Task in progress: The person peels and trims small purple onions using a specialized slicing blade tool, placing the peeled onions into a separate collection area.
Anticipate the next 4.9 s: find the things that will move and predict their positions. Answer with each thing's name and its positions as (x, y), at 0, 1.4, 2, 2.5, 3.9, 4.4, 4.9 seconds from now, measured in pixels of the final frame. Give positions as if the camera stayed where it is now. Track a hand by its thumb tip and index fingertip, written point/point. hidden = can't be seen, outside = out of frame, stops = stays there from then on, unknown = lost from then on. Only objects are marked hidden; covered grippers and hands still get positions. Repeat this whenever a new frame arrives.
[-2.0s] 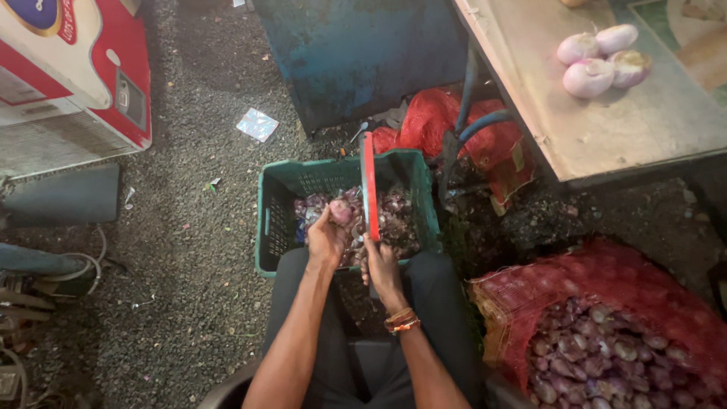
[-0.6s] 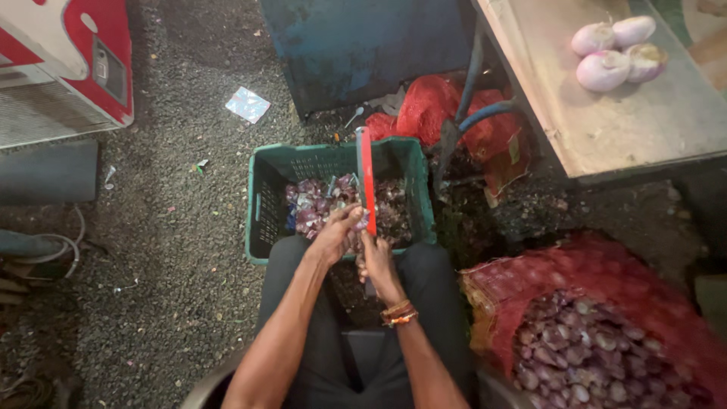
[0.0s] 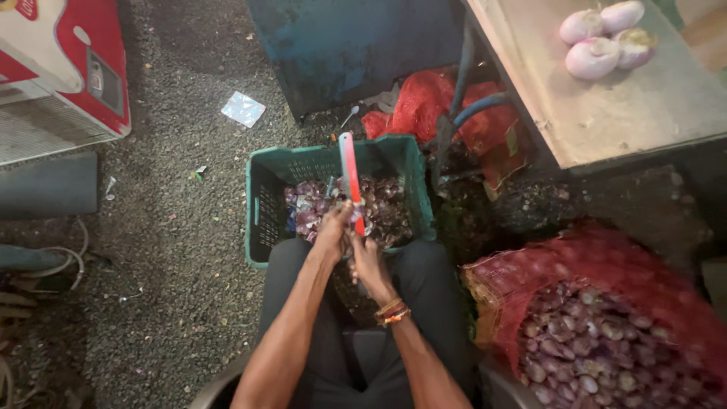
long red blade with black handle: (354, 202) (352, 194) (383, 171) (368, 165) (375, 170) (396, 170) (388, 171)
small purple onion: (351, 212) (354, 214) (366, 210) (353, 214) (353, 216) (360, 211) (363, 213)
left hand: (350, 205)/(357, 206) (331, 198)/(355, 209) (346, 206)/(358, 203) (341, 203)/(344, 197) (334, 200)/(345, 202) (336, 199)/(336, 188) (351, 210)/(359, 204)
right hand: (354, 234)/(350, 249) (356, 226)/(351, 242) (359, 219)/(370, 228) (353, 221)/(361, 224) (348, 227)/(359, 221) (357, 219)/(366, 222) (357, 218)/(365, 212)

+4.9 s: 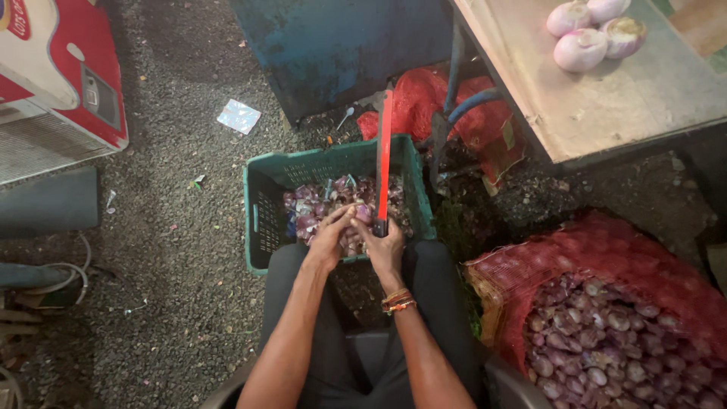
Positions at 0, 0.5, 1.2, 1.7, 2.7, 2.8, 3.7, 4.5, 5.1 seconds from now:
long red blade with black handle: (384, 170) (374, 172) (344, 176) (337, 181) (359, 176) (359, 169) (345, 182) (339, 184) (339, 183)
small purple onion: (362, 214) (340, 207) (340, 202) (339, 203) (346, 205) (344, 204) (342, 206) stops
left hand: (350, 211)/(358, 205) (327, 199)/(337, 184) (345, 206)/(339, 190) (340, 205)/(338, 194) (338, 205)/(344, 199) (336, 205)/(342, 197) (341, 210)/(340, 194) stops
right hand: (355, 219)/(363, 213) (354, 222)/(373, 216) (359, 226)/(371, 219) (355, 226)/(365, 219) (365, 221)/(376, 218) (365, 218)/(376, 220) (360, 225)/(368, 225) stops

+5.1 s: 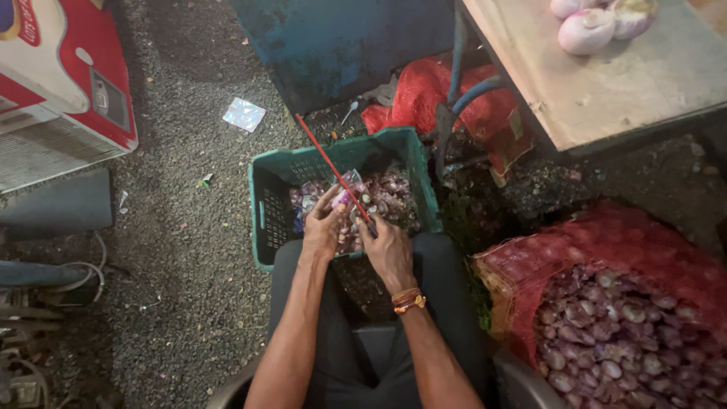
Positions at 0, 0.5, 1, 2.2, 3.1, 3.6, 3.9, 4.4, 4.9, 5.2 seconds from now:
long red blade with black handle: (340, 180) (344, 177) (336, 181) (407, 148) (350, 167) (330, 189) (340, 175) (336, 190) (329, 189) (335, 173)
left hand: (343, 208)/(338, 186) (342, 210)/(342, 189) (344, 208)/(341, 191) (336, 205)/(352, 195) (330, 203)/(333, 189) stops
right hand: (359, 222)/(369, 221) (361, 222)/(374, 219) (359, 225)/(369, 220) (380, 206)/(386, 206) (355, 220)/(372, 200) (351, 221)/(360, 219) (361, 214)/(369, 218) (357, 220)/(367, 225) (354, 221)/(360, 222) (360, 215)/(369, 221)

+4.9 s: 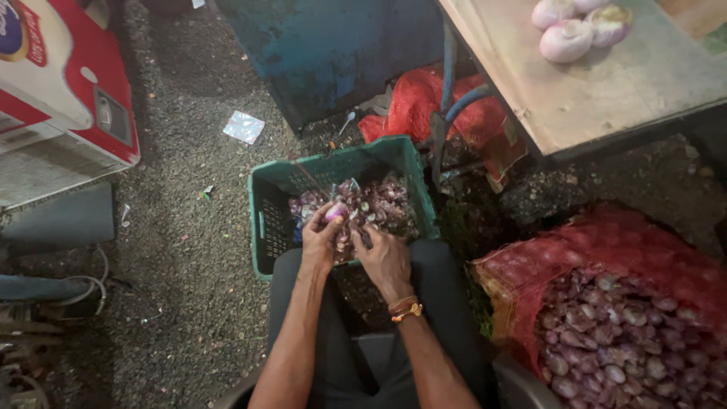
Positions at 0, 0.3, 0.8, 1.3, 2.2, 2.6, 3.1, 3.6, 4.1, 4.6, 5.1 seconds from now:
long red blade with black handle: (331, 199) (336, 182) (331, 190) (342, 185) (334, 197) (352, 187) (387, 168) (373, 169) (451, 187) (576, 276) (675, 346)
small purple onion: (336, 214) (341, 212) (340, 211) (342, 213) (340, 214) (342, 213) (353, 221) (350, 222) (373, 191) (518, 58) hidden
left hand: (340, 219)/(334, 203) (345, 220)/(338, 202) (344, 219)/(340, 202) (345, 224)/(338, 200) (344, 221)/(339, 202) (344, 222)/(338, 201) (356, 233)/(352, 206) (355, 232)/(349, 208) (383, 201)/(368, 176) (552, 63)/(523, 59) (539, 166)/(534, 141)
right hand: (355, 230)/(362, 231) (361, 224)/(370, 229) (359, 227)/(368, 226) (361, 226)/(369, 230) (360, 231)/(367, 228) (365, 226)/(375, 233) (370, 221)/(373, 219) (361, 224)/(364, 221) (408, 222)/(407, 227) (585, 228)/(576, 231) (632, 344)/(632, 351)

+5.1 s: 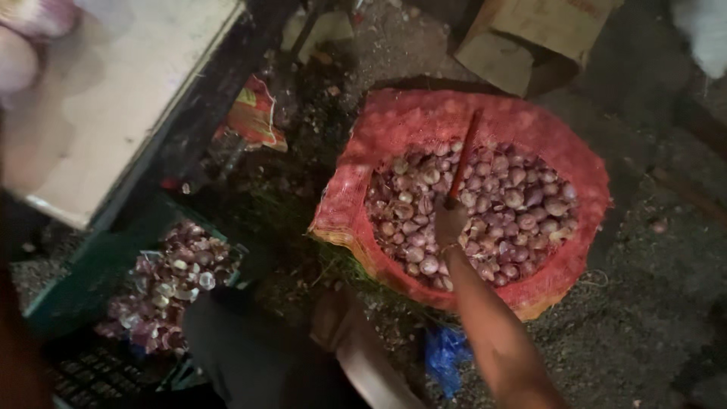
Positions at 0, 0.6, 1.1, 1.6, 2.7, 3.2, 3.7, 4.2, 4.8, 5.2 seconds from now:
long red blade with black handle: (460, 173) (439, 138) (434, 130) (480, 166) outside (56, 329) (66, 346) (65, 334) (80, 333) (75, 339)
small purple onion: hidden hidden hidden (441, 189) outside (85, 343) (77, 357) (100, 344) (115, 338) (102, 335)
left hand: (99, 202)/(52, 186) (344, 280)/(331, 280) (345, 265)/(334, 267) outside outside (55, 358)/(64, 336) (53, 364)/(62, 342) (84, 346)/(91, 331) (96, 335)/(114, 325) (84, 334)/(103, 325)
right hand: (436, 196)/(442, 199) (430, 164)/(437, 163) (415, 166)/(428, 159) (436, 195)/(445, 195) outside (93, 369)/(120, 359) (113, 381)/(145, 372) (105, 370)/(130, 370) (115, 362)/(137, 362) (114, 370)/(135, 374)

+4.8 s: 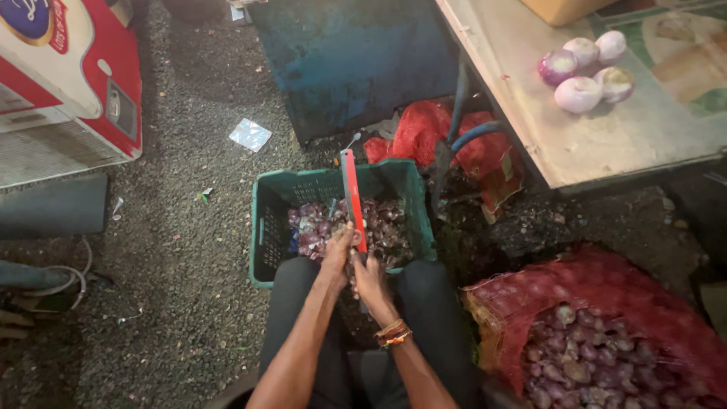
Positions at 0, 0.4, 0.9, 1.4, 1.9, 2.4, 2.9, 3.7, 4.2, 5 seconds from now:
long red blade with black handle: (357, 218) (355, 219) (356, 214) (357, 213) (388, 189) (369, 197) (362, 189) (349, 209) (348, 215) (352, 216)
small purple onion: (353, 237) (350, 229) (358, 237) (358, 236) (364, 241) (339, 227) (352, 232) (337, 225) (337, 227) (346, 237)
left hand: (351, 225)/(359, 230) (348, 219)/(355, 224) (345, 223)/(357, 234) (341, 226)/(348, 222) (352, 228)/(361, 224) (327, 216)/(334, 217) (352, 229)/(352, 223) (330, 217)/(340, 207) (331, 216)/(340, 208) (343, 225)/(348, 224)
right hand: (354, 253)/(354, 264) (353, 257)/(351, 270) (355, 247)/(354, 259) (356, 249)/(353, 262) (364, 236)/(369, 239) (355, 245)/(372, 244) (352, 244)/(364, 236) (349, 252)/(357, 254) (348, 257)/(355, 264) (346, 253)/(346, 262)

